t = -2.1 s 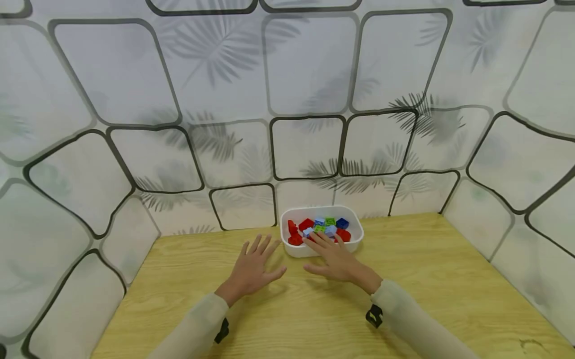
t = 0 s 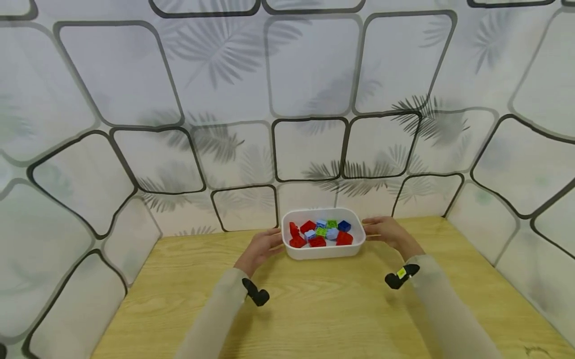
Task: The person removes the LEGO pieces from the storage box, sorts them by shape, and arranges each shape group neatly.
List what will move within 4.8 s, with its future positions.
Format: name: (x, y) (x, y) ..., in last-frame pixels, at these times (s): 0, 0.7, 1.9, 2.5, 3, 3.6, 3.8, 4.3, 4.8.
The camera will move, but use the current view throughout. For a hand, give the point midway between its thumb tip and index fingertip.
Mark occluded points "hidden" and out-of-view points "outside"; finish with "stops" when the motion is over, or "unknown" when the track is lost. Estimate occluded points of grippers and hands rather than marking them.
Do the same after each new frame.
white plastic storage box: (323, 233) (317, 237) (278, 246) stops
light blue square LEGO brick: (332, 234) (332, 234) (332, 234) (332, 234) (332, 234) (332, 234) (332, 234) (285, 243) (285, 243)
left hand: (283, 232) (277, 237) (238, 245) stops
right hand: (363, 225) (355, 226) (319, 238) (318, 237) (316, 226) (289, 234) (288, 240) (286, 244) (284, 245)

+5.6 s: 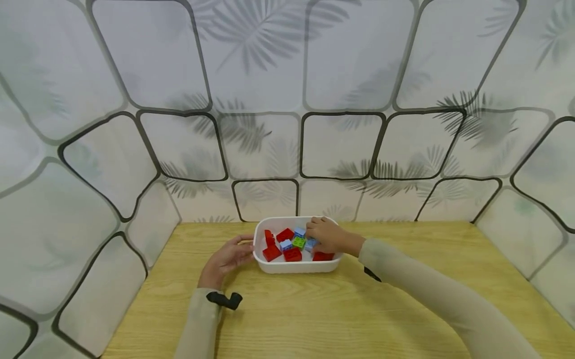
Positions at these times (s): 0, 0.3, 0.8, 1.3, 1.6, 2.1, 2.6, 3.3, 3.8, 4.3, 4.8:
light blue square LEGO brick: (311, 244) (311, 243) (310, 234) (295, 267) (286, 288) (282, 302) (282, 302) (274, 300) stops
right hand: (309, 247) (309, 245) (306, 237) (292, 270) (282, 290) (278, 305) (279, 305) (270, 302) (270, 297) (276, 272) (294, 241)

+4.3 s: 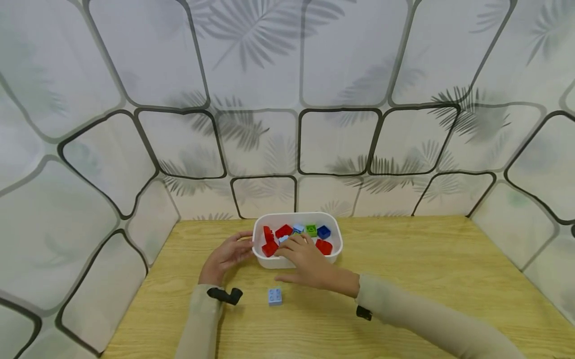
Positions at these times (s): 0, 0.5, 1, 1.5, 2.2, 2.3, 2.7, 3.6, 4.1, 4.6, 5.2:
green square LEGO brick: (297, 238) (297, 238) (297, 238) (298, 238) (298, 239) (298, 241) (301, 241) (300, 240) (301, 240) (300, 244) (296, 268)
right hand: (275, 267) (292, 237) (295, 236) (297, 240) (296, 242) (297, 242) (299, 243) (300, 243) (300, 240) (300, 246) (294, 270)

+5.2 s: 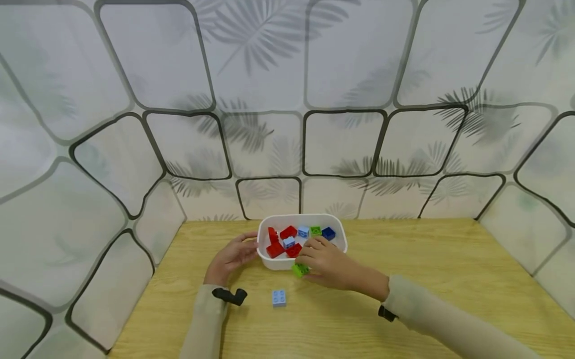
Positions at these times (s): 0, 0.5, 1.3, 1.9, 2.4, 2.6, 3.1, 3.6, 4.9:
green square LEGO brick: (300, 269) (298, 284) (299, 292) stops
right hand: (298, 272) (295, 284) (295, 294) (292, 295) (292, 295) (292, 295) (297, 267) (304, 237) (310, 233)

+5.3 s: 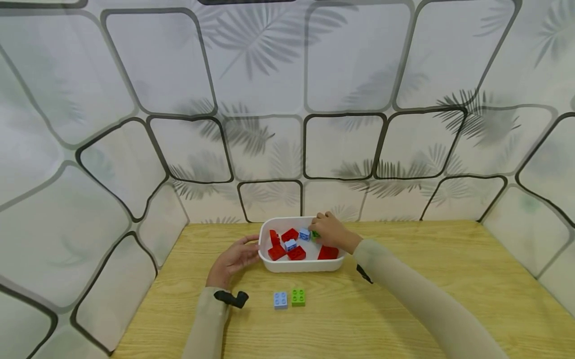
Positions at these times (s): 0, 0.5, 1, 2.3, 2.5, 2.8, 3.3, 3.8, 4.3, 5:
green square LEGO brick: (315, 234) (317, 238) (318, 239) (317, 249) (318, 257) (320, 265) (319, 286) (317, 292) (317, 296) (318, 297)
right hand: (312, 236) (314, 242) (315, 242) (312, 250) (313, 258) (315, 267) (313, 288) (314, 295) (314, 299) (319, 300)

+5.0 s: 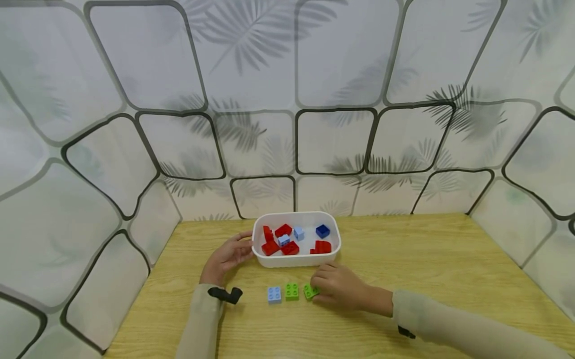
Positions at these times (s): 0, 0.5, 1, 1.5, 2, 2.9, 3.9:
right hand: (312, 294) (310, 294) (311, 293) (310, 293) (307, 280) (303, 231) (300, 231)

